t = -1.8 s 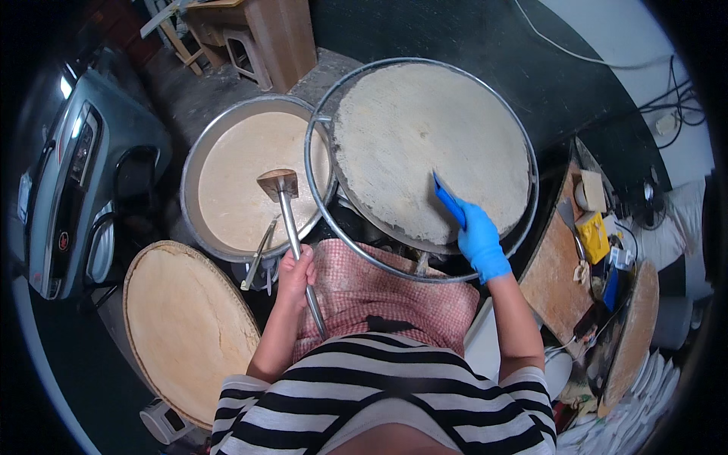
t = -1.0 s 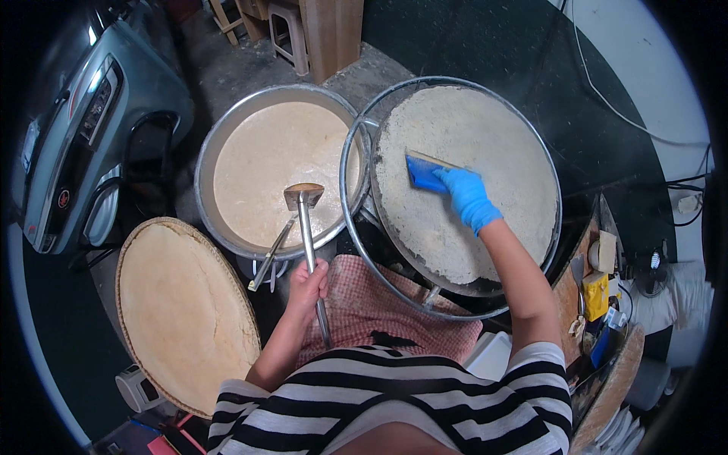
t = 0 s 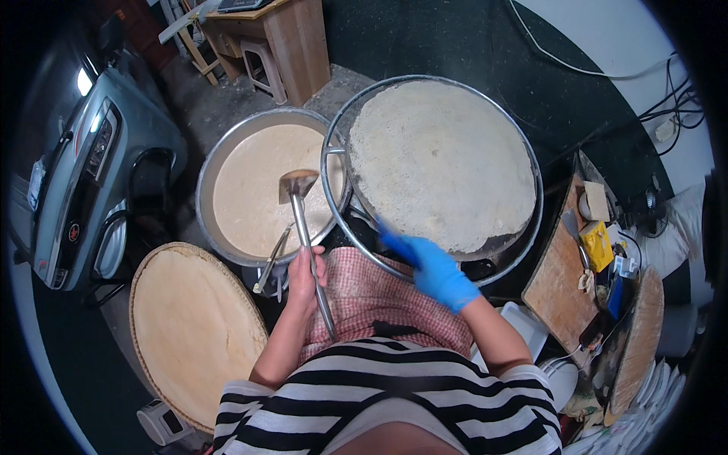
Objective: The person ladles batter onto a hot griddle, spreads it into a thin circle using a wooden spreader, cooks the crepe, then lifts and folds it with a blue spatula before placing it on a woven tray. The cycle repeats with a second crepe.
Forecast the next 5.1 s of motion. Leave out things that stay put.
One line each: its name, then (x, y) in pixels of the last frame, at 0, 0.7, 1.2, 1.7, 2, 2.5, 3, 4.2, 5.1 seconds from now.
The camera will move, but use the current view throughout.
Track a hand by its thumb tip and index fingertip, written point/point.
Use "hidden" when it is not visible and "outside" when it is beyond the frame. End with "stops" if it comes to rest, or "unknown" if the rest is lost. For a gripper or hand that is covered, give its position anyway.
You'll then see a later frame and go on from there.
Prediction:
blue plastic spatula: (396, 241) (488, 300) (502, 369) (507, 342) (492, 320) (412, 260) (452, 296) (465, 294) (465, 293)
wooden spreader with metal handle: (298, 205) (519, 244) (516, 343) stops
left hand: (307, 248)/(322, 250) (470, 293)/(479, 290) (419, 304)/(421, 296) (392, 295)/(395, 288) (372, 284)/(374, 279) (371, 280)/(372, 276) (361, 272)/(365, 271) (351, 260)/(358, 262) (352, 261)/(358, 262)
right hand: (414, 262)/(408, 240) (494, 320)/(487, 305) (504, 374)/(491, 372) (510, 347)/(502, 338) (489, 327)/(483, 317) (420, 266)/(416, 263) (460, 305)/(463, 294) (462, 310)/(473, 290) (462, 310)/(475, 290)

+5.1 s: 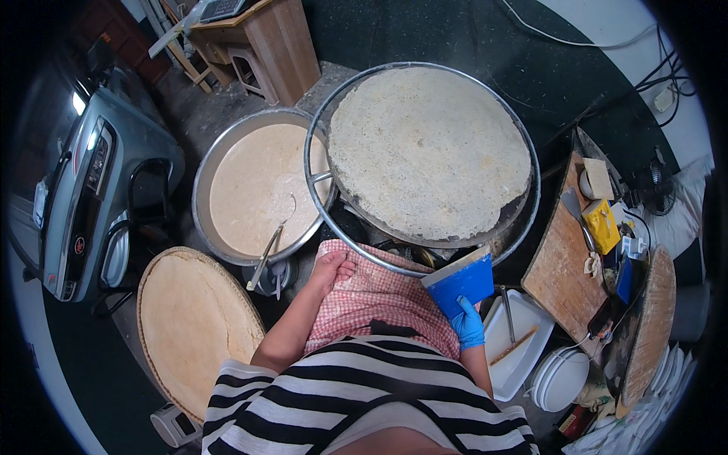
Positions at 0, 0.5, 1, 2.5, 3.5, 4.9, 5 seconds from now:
blue plastic spatula: (461, 282) (461, 282) hidden (459, 279) (367, 231) (344, 178) (342, 175)
left hand: (343, 254)/(349, 255) (342, 254)/(350, 255) (343, 253)/(349, 255) (340, 231)/(345, 235) (382, 254)/(387, 254) (382, 246)/(385, 257) (354, 225)/(361, 232)

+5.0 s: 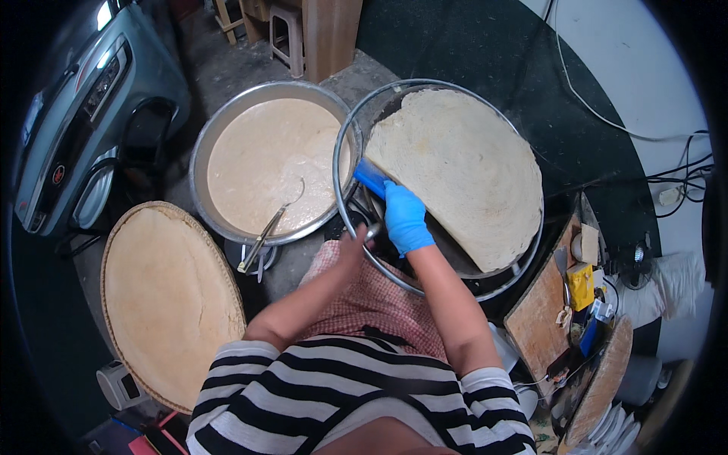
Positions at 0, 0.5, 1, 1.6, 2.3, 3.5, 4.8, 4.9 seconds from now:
blue plastic spatula: (372, 179) (374, 168) (371, 166) (398, 160) (419, 142) hidden (492, 289) (494, 282)
large thin cooked crepe: (458, 171) (460, 167) (462, 164) (475, 163) (485, 159) (485, 154) (471, 213) (440, 202)
left hand: (363, 228)/(367, 236) (381, 253)/(383, 262) (393, 270)/(394, 280) (407, 290)/(409, 297) (343, 274)/(347, 279) (341, 270)/(346, 270) (503, 200)/(504, 188) (471, 136)/(465, 123)
right hand: (392, 194)/(390, 187) (390, 183)/(390, 180) (390, 179)/(390, 178) (416, 172)/(416, 170) (436, 152)/(436, 152) (474, 169)/(481, 161) (484, 317)/(492, 305) (489, 308)/(496, 295)

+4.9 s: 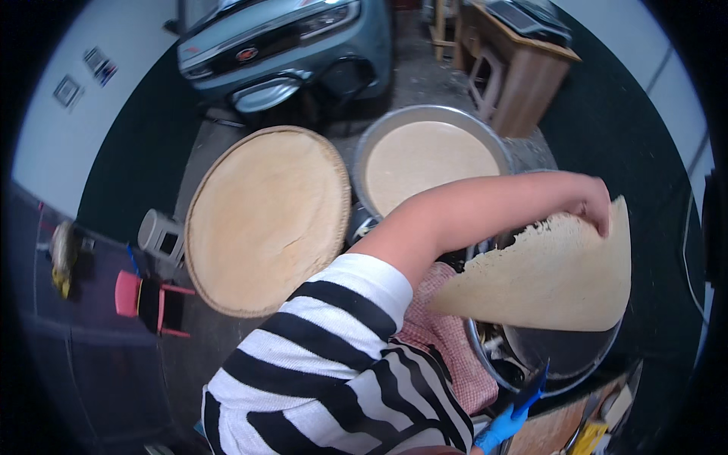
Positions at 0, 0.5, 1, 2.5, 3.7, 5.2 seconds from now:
blue plastic spatula: (530, 390) (541, 378) (531, 358) (535, 433) (543, 437) (543, 437)
wooden spreader with metal handle: hidden hidden hidden (460, 450) (460, 451) outside
metal ladle: (406, 221) (406, 221) (406, 221) (406, 221) (420, 222) (437, 227)
large thin cooked crepe: (552, 276) (333, 203) (236, 200) (287, 205) stops
left hand: (598, 237)/(598, 226) (276, 184)/(280, 178) (229, 234)/(232, 233) (357, 223)/(351, 211) (407, 232)/(403, 237) (427, 237)/(423, 238)
right hand: (516, 403)/(528, 397) (544, 380)/(565, 366) (542, 361)/(562, 341) (529, 441)/(528, 439) (455, 446)/(457, 439) outside

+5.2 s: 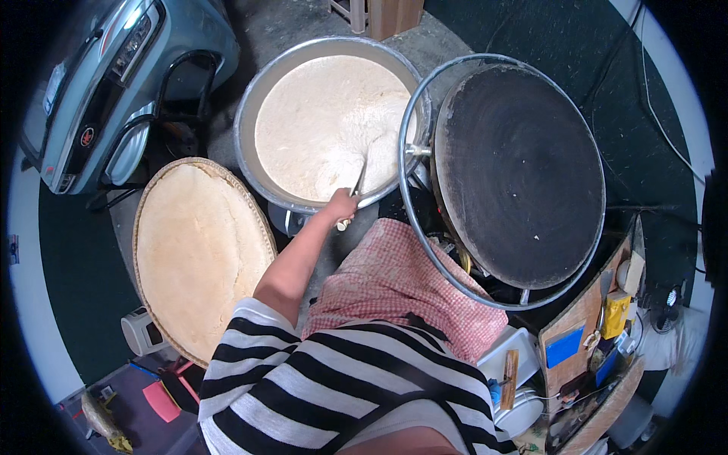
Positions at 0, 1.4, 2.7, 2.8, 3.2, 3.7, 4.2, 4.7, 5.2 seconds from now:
wooden spreader with metal handle: (508, 380) (568, 284) (534, 123) (519, 115) (502, 148) (493, 169) (503, 199) (514, 210) (519, 206)
metal ladle: (361, 179) (336, 155) (460, 123) (453, 121) (344, 172) (337, 193) stops
left hand: (356, 195)/(353, 196) (308, 183)/(324, 184) (423, 186)/(428, 172) (409, 181)/(422, 173) (323, 216)/(337, 213) (415, 232)/(410, 236) (420, 224)/(418, 232) (415, 214)/(413, 220) (415, 210)/(412, 217)
right hand: (494, 379)/(489, 385) (542, 297)/(544, 295) (519, 140)/(530, 125) (508, 135)/(517, 119) (502, 192)/(505, 161) (497, 217)/(498, 185) (506, 247)/(508, 213) (513, 253)/(516, 218) (519, 246)/(523, 212)

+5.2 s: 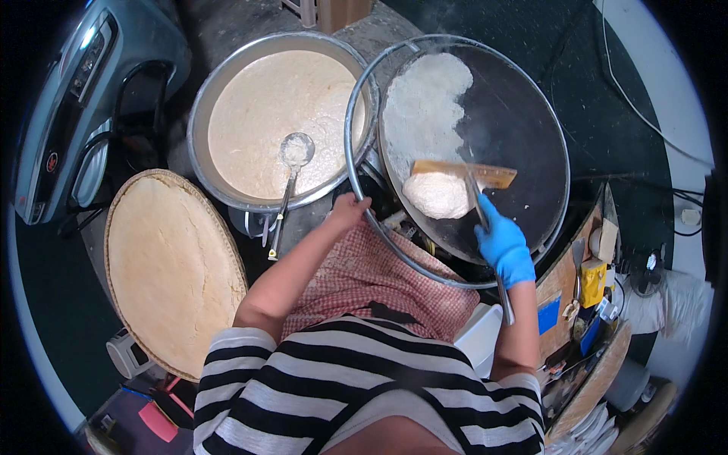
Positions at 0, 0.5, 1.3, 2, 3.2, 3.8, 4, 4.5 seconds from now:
wooden spreader with metal handle: (470, 182) (468, 170) (471, 187) (441, 161) (439, 143) (448, 170) (461, 162) (452, 144)
left hand: (369, 198)/(368, 205) (377, 226)/(378, 228) (367, 218)/(370, 219) (353, 183)/(356, 189) (382, 223)/(382, 230) (357, 188)/(361, 200) (375, 222)/(378, 230) (361, 184)/(361, 195)
right hand: (477, 223)/(478, 188) (471, 214)/(474, 180) (478, 231)/(480, 195) (457, 214)/(455, 180) (454, 196)/(453, 163) (463, 221)/(462, 186) (469, 206)/(471, 174) (462, 192)/(462, 160)

